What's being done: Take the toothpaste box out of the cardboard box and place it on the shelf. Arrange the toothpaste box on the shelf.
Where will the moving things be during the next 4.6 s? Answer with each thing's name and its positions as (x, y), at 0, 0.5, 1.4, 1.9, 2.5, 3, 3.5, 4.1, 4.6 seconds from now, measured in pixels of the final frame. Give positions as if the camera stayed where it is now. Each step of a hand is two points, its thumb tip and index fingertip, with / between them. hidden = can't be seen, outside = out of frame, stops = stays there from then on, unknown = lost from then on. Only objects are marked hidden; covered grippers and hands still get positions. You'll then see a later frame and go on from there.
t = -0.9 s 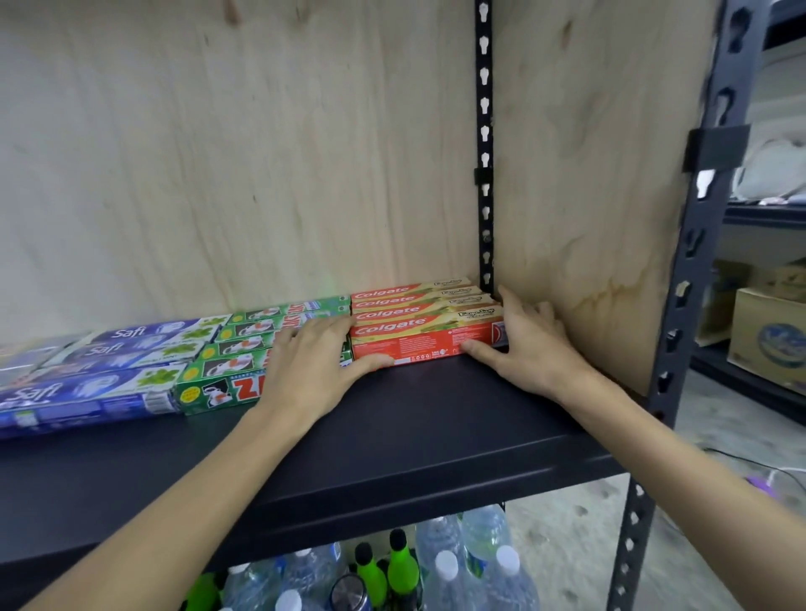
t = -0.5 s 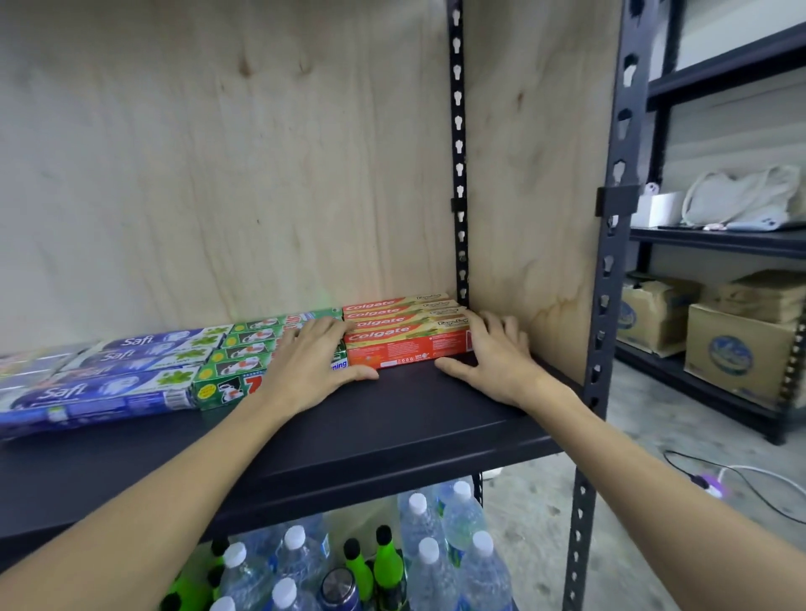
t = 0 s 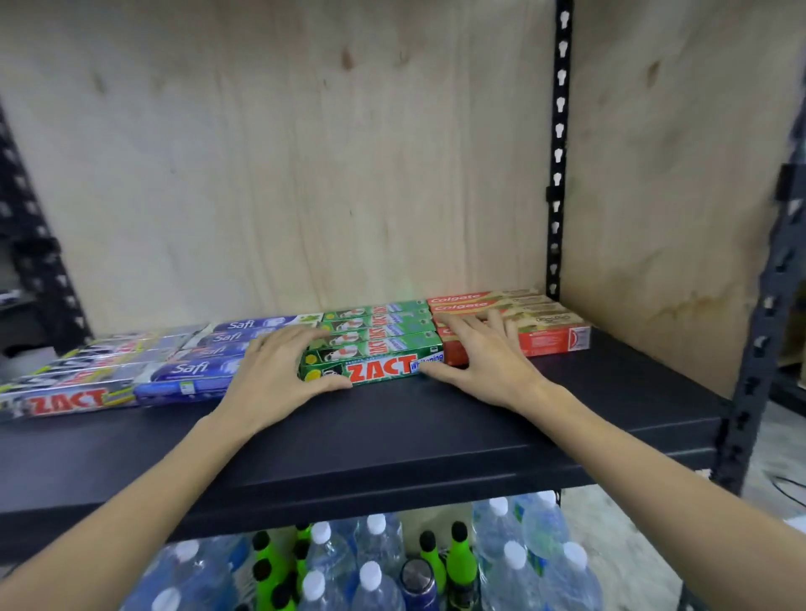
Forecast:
left hand: (352, 378)/(331, 333) (347, 376)/(328, 333) outside outside outside outside outside unknown
right hand: (421, 359)/(437, 309) (401, 360)/(421, 319) outside outside outside outside outside outside outside

